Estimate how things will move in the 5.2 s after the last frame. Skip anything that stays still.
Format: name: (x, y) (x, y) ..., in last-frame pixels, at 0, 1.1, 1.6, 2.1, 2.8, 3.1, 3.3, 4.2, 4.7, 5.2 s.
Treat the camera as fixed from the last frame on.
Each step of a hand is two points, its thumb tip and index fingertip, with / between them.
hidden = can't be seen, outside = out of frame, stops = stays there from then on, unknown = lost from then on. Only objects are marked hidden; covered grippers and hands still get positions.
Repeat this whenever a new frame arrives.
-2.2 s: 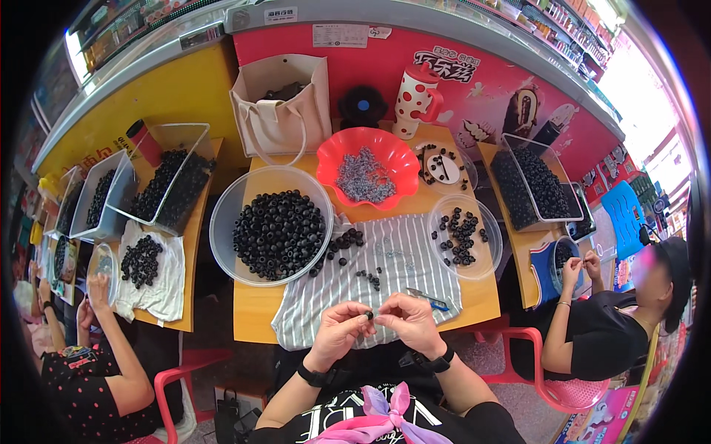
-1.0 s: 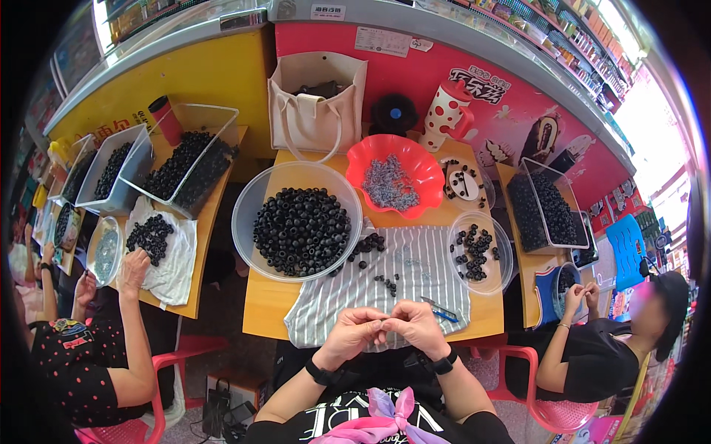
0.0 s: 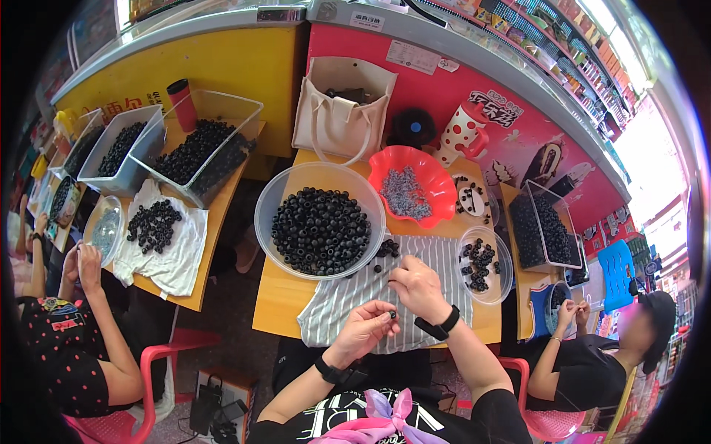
black plastic wheel: (392, 315) (398, 315) (397, 315) (399, 315) (402, 320) (402, 323) (403, 323) (408, 329) hidden hidden
left hand: (385, 315)/(393, 309) (393, 315)/(399, 308) (392, 314)/(399, 308) (392, 314)/(398, 309) (396, 320)/(402, 314) (397, 322)/(404, 317) (398, 324)/(406, 313) (401, 328)/(409, 306) (400, 325)/(409, 310) (398, 321)/(407, 312)
right hand: (395, 286)/(397, 280) (423, 319)/(422, 316) (421, 315)/(423, 313) (413, 321)/(415, 316) (408, 327)/(411, 323) (408, 329)/(413, 327) (406, 331)/(411, 325) (408, 338)/(405, 327) (476, 289)/(481, 279) (413, 288)/(415, 282)

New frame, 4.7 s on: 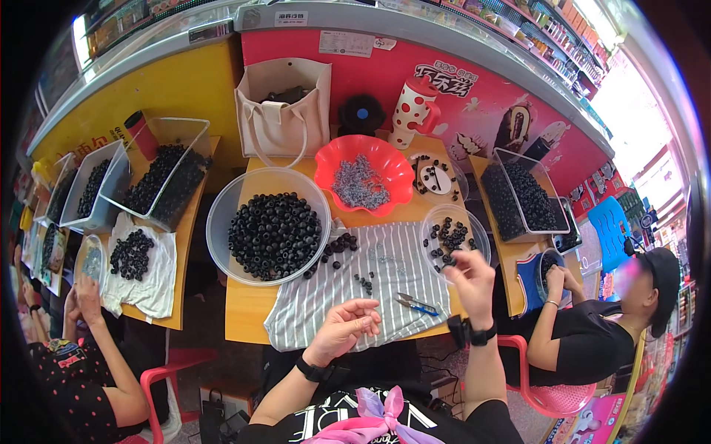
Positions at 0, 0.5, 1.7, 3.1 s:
left hand: (368, 321)/(377, 304) (367, 317)/(375, 306) (326, 279)/(331, 272) (357, 304)/(365, 298)
right hand: (446, 274)/(450, 262) (381, 281)/(382, 274) (377, 320)/(385, 319) (380, 308)/(383, 308)

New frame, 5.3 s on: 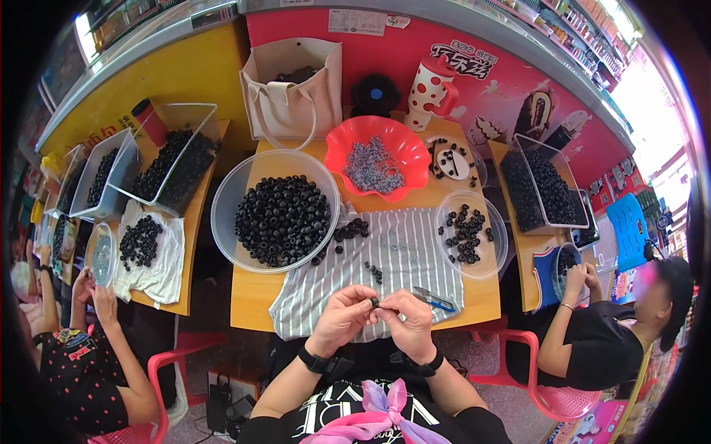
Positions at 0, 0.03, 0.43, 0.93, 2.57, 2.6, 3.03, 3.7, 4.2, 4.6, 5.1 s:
black plastic wheel: (339, 250) (339, 250) (339, 250) (339, 250) (371, 301) (372, 301) (372, 298) (372, 306) (373, 301) (374, 305) (375, 308)
right hand: (380, 311)/(383, 307) (381, 310)/(384, 307) (381, 315)/(381, 304) (376, 319)/(374, 308) (419, 272)/(419, 267) (420, 268)/(419, 263) (404, 276)/(404, 274) (396, 287)/(398, 282) (401, 285)/(401, 282) (383, 311)/(385, 309) (386, 303)/(393, 299)

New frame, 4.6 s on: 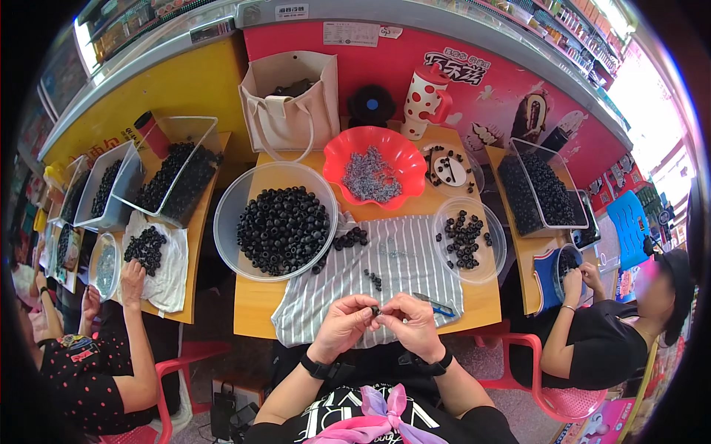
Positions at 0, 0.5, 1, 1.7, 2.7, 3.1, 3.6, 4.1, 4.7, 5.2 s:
black plastic wheel: (374, 312) (375, 314) (368, 302) (369, 304) (374, 312) (381, 320) (387, 323) hidden hidden hidden
black plastic wheel: (317, 270) (317, 270) (317, 270) (317, 270) (317, 270) (317, 270) (317, 270) hidden hidden (355, 269)
left hand: (366, 311)/(375, 302) (367, 314)/(377, 306) (361, 303)/(369, 295) (360, 304)/(369, 295) (366, 310)/(373, 302) (374, 316)/(382, 296) (379, 321)/(389, 304) (375, 315)/(380, 318) (396, 332)/(400, 333) (385, 325)/(391, 329)
right hand: (383, 317)/(385, 315) (386, 309)/(392, 305) (383, 290)/(389, 288) (388, 304)/(386, 299) (379, 316)/(382, 313) (380, 327)/(379, 314) (388, 328)/(388, 318) (393, 277)/(383, 262) (340, 280)/(333, 271) (360, 277)/(358, 268)

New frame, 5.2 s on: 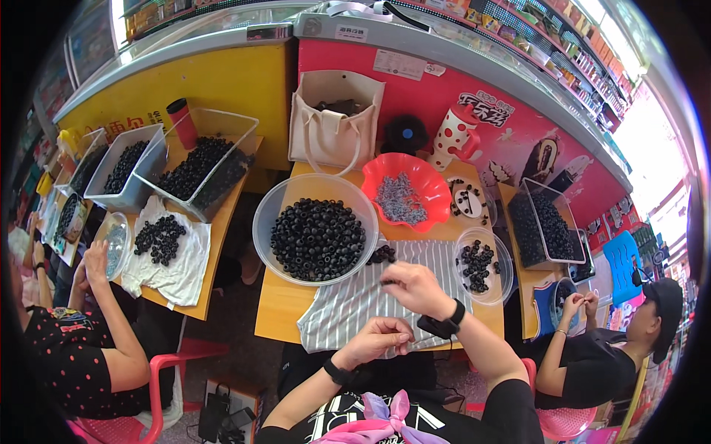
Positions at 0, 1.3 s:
black plastic wheel: (386, 282) (397, 324)
left hand: (406, 336)/(410, 340) (390, 325)/(396, 320)
right hand: (387, 290)/(386, 282) (416, 308)/(416, 307)

